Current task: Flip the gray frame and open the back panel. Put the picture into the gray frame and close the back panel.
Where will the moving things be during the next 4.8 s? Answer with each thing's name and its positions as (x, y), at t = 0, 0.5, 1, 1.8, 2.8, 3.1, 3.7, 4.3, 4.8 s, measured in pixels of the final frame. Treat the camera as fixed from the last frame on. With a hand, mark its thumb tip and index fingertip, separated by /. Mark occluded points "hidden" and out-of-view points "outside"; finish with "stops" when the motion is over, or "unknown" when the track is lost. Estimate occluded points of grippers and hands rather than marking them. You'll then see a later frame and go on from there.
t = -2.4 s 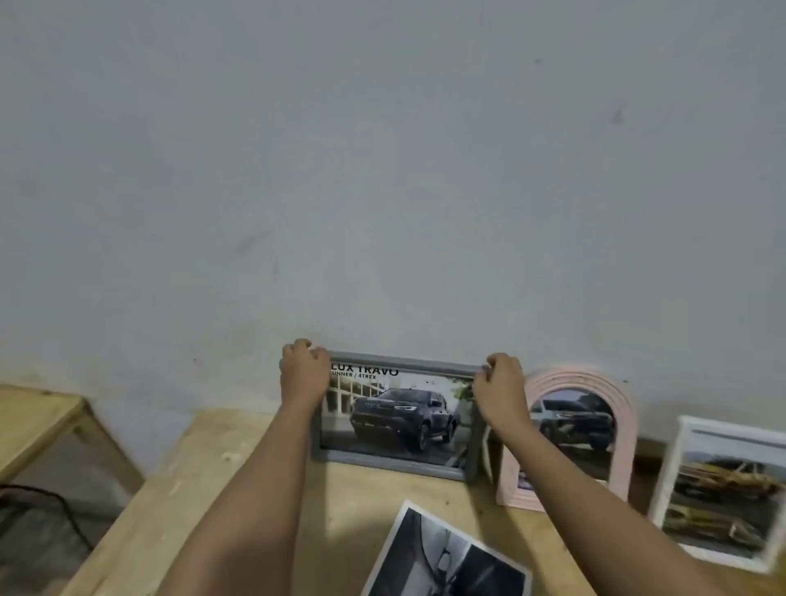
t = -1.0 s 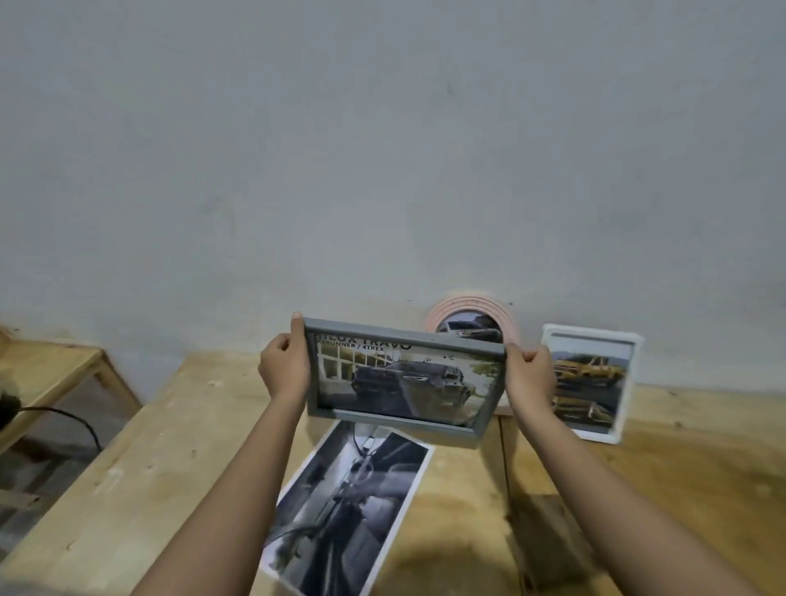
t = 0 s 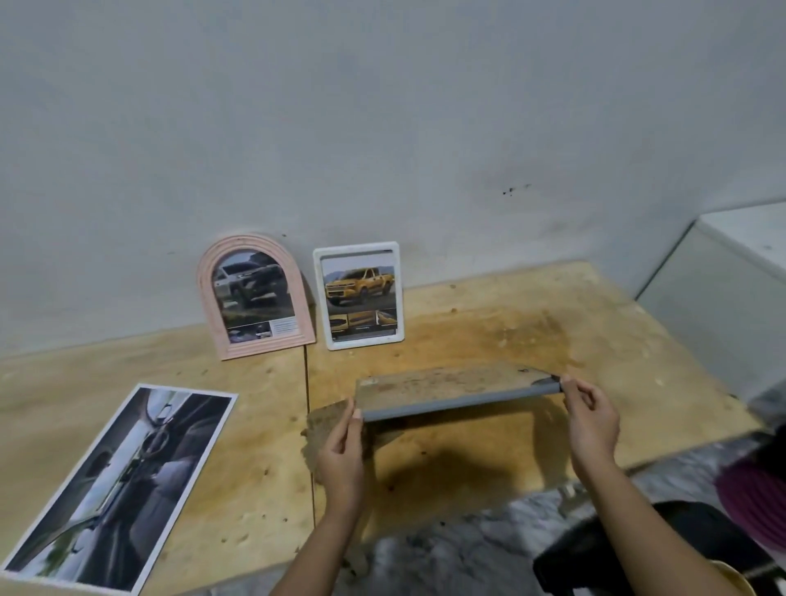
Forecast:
stained brown backing board: (454, 385) (455, 393) (462, 390) (461, 392) (501, 376) (571, 349) (602, 351) stops
truck and side-mirror brochure page: hidden hidden hidden hidden (406, 410) (460, 397) (460, 394) (459, 396) (467, 390)
left hand: (359, 416)/(352, 401) (403, 446)/(380, 426) (431, 460)/(380, 419) (423, 459)/(377, 423) (423, 464)/(378, 425) (423, 451)/(378, 422) (413, 453)/(378, 428) stops
right hand: (565, 376)/(563, 378) (553, 416)/(556, 406) (505, 414)/(532, 408) (501, 404)/(524, 410) (564, 375)/(560, 373) (598, 394)/(603, 385) (554, 406)/(551, 405) (513, 411)/(538, 404) (547, 389)/(546, 391)

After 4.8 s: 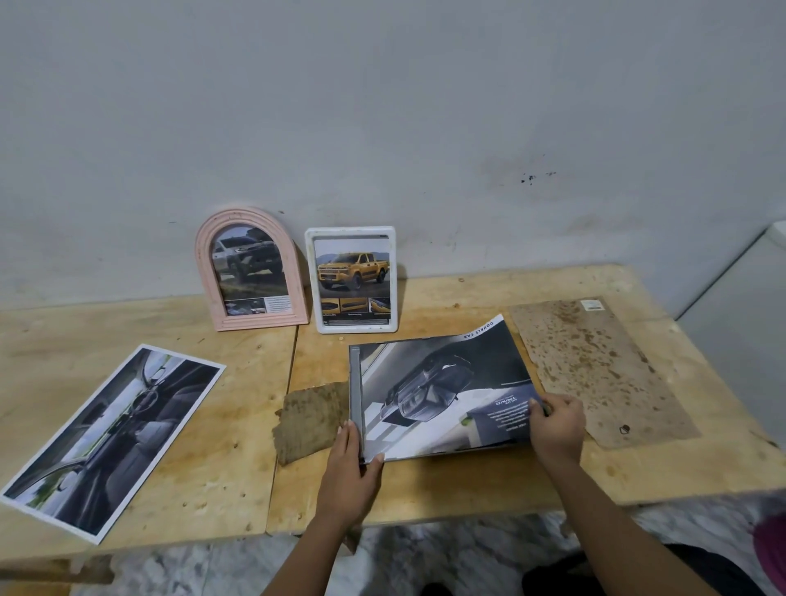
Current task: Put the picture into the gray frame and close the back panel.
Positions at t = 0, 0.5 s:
truck and side-mirror brochure page: (447, 392) (473, 371)
right hand: (537, 402)/(537, 405) (571, 373)/(562, 369)

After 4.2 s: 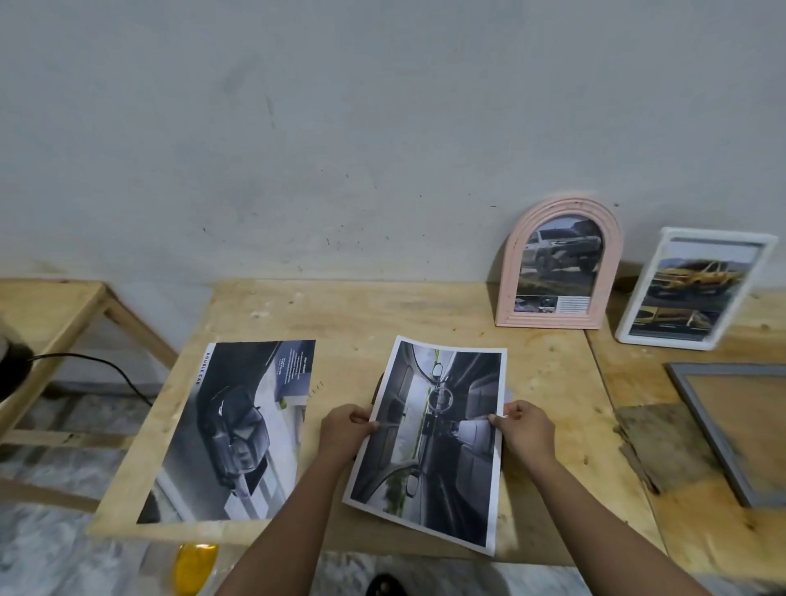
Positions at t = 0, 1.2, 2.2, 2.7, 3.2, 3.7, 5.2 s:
white-bordered car interior picture: (435, 440) outside outside outside outside outside outside
left hand: (377, 425)/(372, 420) outside outside/(785, 450) outside/(783, 446) (778, 448)/(754, 413) outside/(773, 397) outside
right hand: (490, 416)/(504, 422) outside outside outside outside outside outside

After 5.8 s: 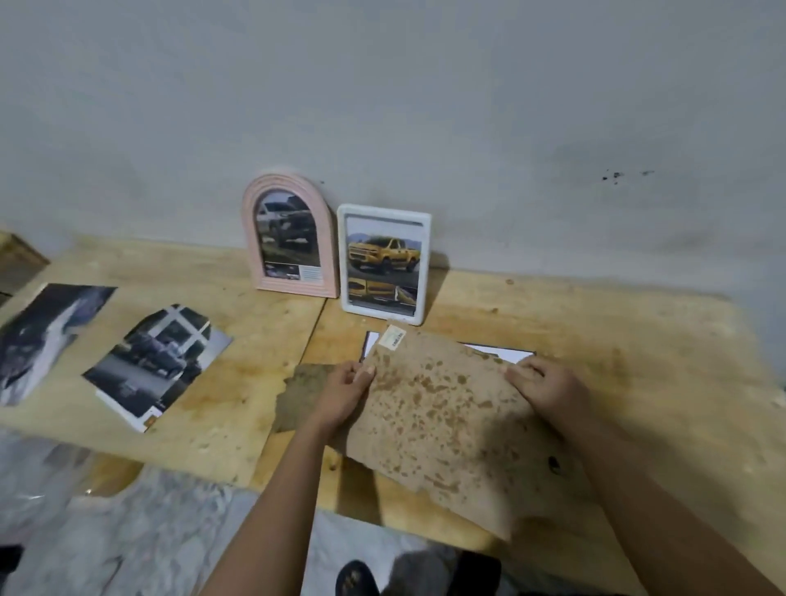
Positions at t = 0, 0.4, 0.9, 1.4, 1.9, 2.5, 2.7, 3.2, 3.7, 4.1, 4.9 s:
gray rectangular picture frame: (441, 409) (441, 409) (441, 409) (441, 409) (441, 409) (441, 409) (444, 409) (469, 407) stops
stained brown backing board: (457, 428) (436, 404) (444, 408) (439, 405) (442, 403) (443, 405) (441, 406) (467, 405) stops
white-bordered car interior picture: (497, 354) (497, 354) (497, 354) (497, 354) (497, 354) (497, 354) (499, 458) hidden hidden hidden hidden
left hand: (374, 368)/(371, 380) (350, 374)/(348, 392) (366, 388)/(360, 388) (359, 382)/(356, 383) (360, 380)/(357, 381) (372, 385)/(347, 368) (380, 401)/(352, 381) (418, 457)/(377, 383) (414, 447)/(377, 384) (436, 448)/(399, 377) (446, 446)/(397, 377)
right hand: (501, 369)/(512, 377) (518, 390)/(543, 381) (531, 399)/(542, 388) (525, 400)/(536, 383) (528, 397)/(540, 380) (510, 409)/(547, 390) (498, 429)/(544, 403) (501, 474)/(560, 406) (500, 468)/(554, 401) (498, 467)/(534, 394) (492, 459)/(519, 375)

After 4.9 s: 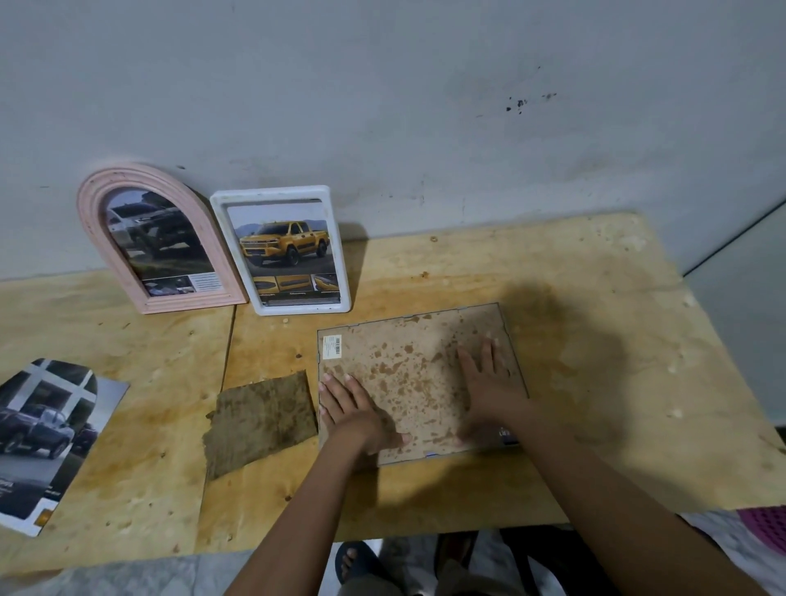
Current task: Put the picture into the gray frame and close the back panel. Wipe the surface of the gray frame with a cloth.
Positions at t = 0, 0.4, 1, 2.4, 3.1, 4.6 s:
gray rectangular picture frame: (420, 383) (420, 383) (420, 383) (427, 379) (427, 394) (412, 437)
white-bordered car interior picture: hidden hidden hidden (427, 380) (428, 393) (412, 443)
dirty brown cloth: (258, 421) (258, 421) (258, 421) (258, 421) (265, 418) (393, 326)
left hand: (408, 435)/(340, 376) (419, 436)/(347, 376) (412, 432)/(348, 377) (302, 398)/(319, 386) (289, 413)/(270, 382) (373, 344)/(343, 275)
right hand: (455, 434)/(465, 340) (455, 437)/(473, 353) (439, 428)/(472, 362) (541, 371)/(536, 362) (538, 412)/(537, 394) (415, 294)/(418, 290)

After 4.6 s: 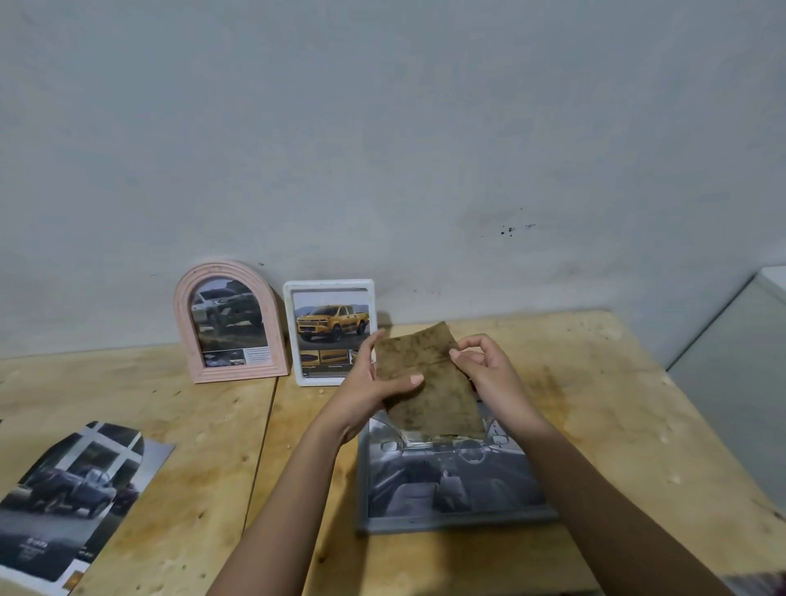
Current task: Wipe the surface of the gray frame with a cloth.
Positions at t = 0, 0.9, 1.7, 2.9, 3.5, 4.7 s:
gray rectangular picture frame: (452, 465) (458, 448) (455, 449) (447, 443) (441, 448) (441, 453)
white-bordered car interior picture: (452, 469) (459, 450) (453, 450) (447, 443) (441, 448) (441, 453)
dirty brown cloth: (427, 382) (484, 405) (521, 384) (377, 388) (371, 465) (476, 495)
left hand: (422, 382)/(394, 336) (386, 390)/(388, 385) (422, 525)/(360, 449) (411, 523)/(355, 450) (385, 525)/(351, 466) (375, 530)/(362, 473)
right hand: (450, 349)/(451, 347) (489, 368)/(477, 379) (501, 391)/(514, 380) (354, 408)/(356, 396) (356, 483)/(347, 464) (471, 517)/(476, 522)

